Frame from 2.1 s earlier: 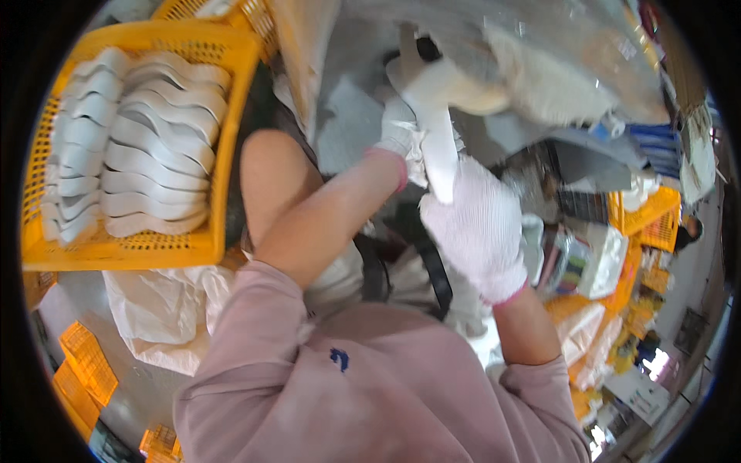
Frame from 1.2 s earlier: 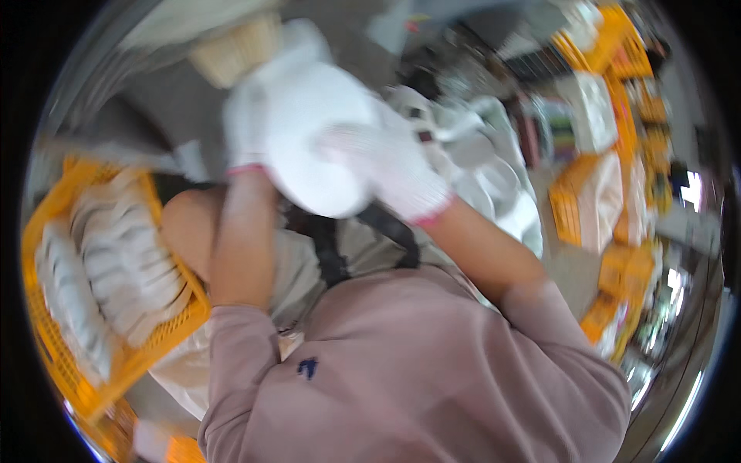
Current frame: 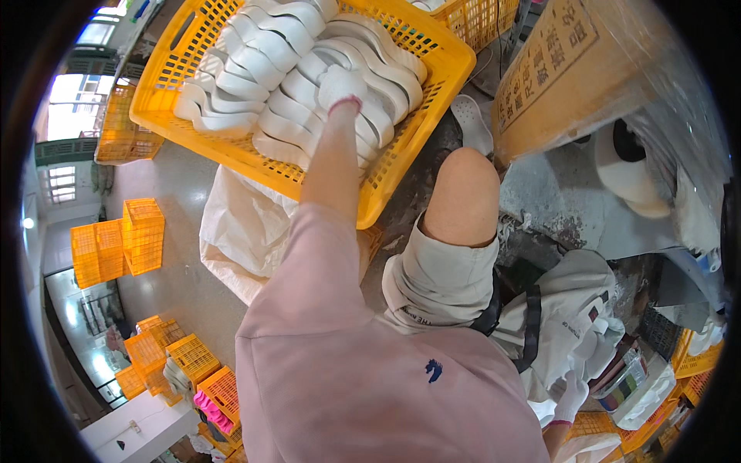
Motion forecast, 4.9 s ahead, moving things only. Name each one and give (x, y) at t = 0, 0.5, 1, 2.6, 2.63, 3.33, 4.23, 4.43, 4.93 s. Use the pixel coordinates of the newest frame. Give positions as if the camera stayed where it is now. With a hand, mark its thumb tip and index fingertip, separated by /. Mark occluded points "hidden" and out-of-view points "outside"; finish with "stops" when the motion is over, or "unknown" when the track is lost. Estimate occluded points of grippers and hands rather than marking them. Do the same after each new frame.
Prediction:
white perforated shoe sole: hidden hidden (351, 94) (568, 281) (572, 280) (645, 291) (606, 277) (643, 279) (640, 208)
left hand: (362, 72)/(344, 77) (363, 89)/(356, 98) (353, 86)/(363, 101) (514, 210)/(505, 144) (532, 234)/(527, 178) (640, 220)/(641, 215) (627, 255)/(623, 242) (643, 242)/(639, 236) (608, 194)/(608, 176)
right hand: (571, 372)/(566, 378) (587, 336)/(590, 330) (567, 320)/(575, 309) (565, 321)/(576, 303) (571, 322)/(583, 304) (629, 332)/(648, 323) (640, 245)/(645, 238) (634, 306)/(664, 287) (653, 235)/(664, 230)

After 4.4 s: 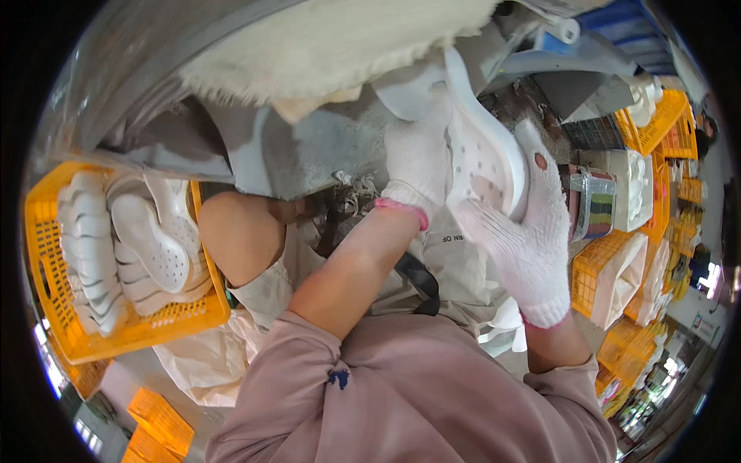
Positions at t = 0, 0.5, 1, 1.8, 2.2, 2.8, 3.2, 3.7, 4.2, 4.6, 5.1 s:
white perforated shoe sole: (472, 137) (422, 68) (378, 159) (342, 112) (345, 116) (348, 114) (362, 148) (349, 119) (370, 171) (352, 141) (412, 206)
left hand: (442, 99)/(441, 96) (388, 87)/(377, 71) (385, 129)/(375, 128) (351, 89)/(355, 79) (335, 81)/(352, 73) (360, 107)/(354, 89) (317, 82)/(358, 78) (348, 94)/(344, 86) (349, 107)/(356, 106) (334, 87)/(366, 81) (324, 128)/(373, 116)
right hand: (470, 184)/(510, 120) (438, 84)/(460, 62) (407, 60)/(416, 50) (361, 164)/(350, 133) (344, 140)/(349, 129) (325, 134)/(339, 113) (336, 198)/(339, 175) (333, 174)/(358, 134) (324, 182)/(353, 148) (365, 209)/(373, 184) (447, 251)/(448, 216)

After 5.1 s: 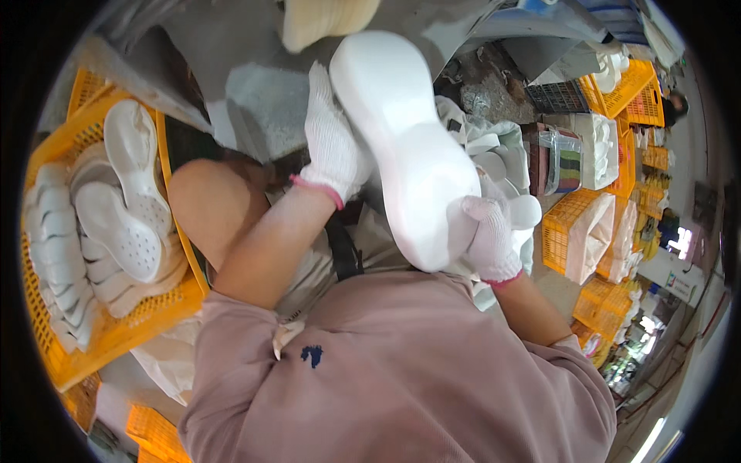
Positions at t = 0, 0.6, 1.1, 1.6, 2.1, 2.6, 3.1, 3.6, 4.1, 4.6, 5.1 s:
white perforated shoe sole: (408, 145) (485, 213) hidden hidden hidden hidden hidden hidden hidden hidden hidden
white perforated shoe sole: (119, 231) (119, 231) (120, 228) (401, 172) (468, 77) (356, 68) (458, 80) (414, 29) (354, 106) (339, 102) (345, 66)
left hand: (312, 75)/(359, 65) (406, 113)/(397, 121) (111, 228)/(107, 239) (356, 153)/(310, 112) (398, 32)/(407, 28) (318, 77)/(304, 79) (422, 56)/(422, 59) (378, 53)/(379, 29) (380, 51)/(374, 55) (299, 60)/(326, 54) (331, 49)/(344, 43)
right hand: (451, 182)/(444, 152) (488, 225)/(499, 209) (495, 219)/(502, 208) (490, 174)/(478, 135) (507, 143)/(529, 89) (424, 10)/(419, 16) (460, 105)/(465, 65) (437, 25)/(457, 14) (375, 37)/(420, 7) (379, 113)/(377, 93) (344, 89)/(343, 71)

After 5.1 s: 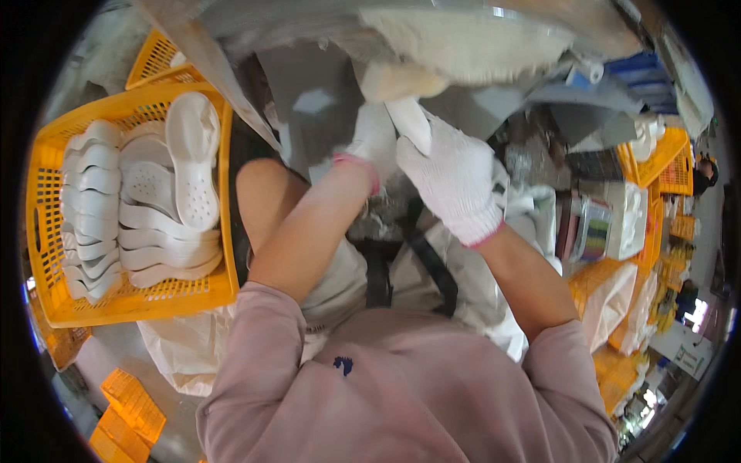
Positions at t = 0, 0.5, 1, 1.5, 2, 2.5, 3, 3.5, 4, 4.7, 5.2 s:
white perforated shoe sole: (406, 119) (415, 184) (409, 163) (394, 117) (417, 180) (434, 182) (416, 183) (519, 277) hidden hidden hidden
white perforated shoe sole: (193, 160) (193, 160) (193, 160) (193, 160) (193, 160) (193, 160) (193, 160) (193, 160) (171, 194) (372, 227) (484, 190)
left hand: (395, 98)/(407, 94) (391, 95)/(420, 95) (363, 105)/(419, 111) (369, 94)/(385, 91) (357, 102)/(397, 96) (379, 112)/(444, 122) (402, 131)/(388, 112) (363, 187)/(359, 166) (154, 203)/(148, 207) (374, 216)/(354, 204) (458, 149)/(462, 149)
right hand: (404, 144)/(406, 127) (390, 176)/(396, 145) (402, 240)/(421, 189) (379, 141)/(407, 103) (393, 156)/(394, 154) (445, 266)/(444, 217) (460, 259)/(459, 240) (515, 299)/(529, 293) (495, 238)/(496, 224) (553, 257)/(554, 244) (523, 254)/(534, 227)

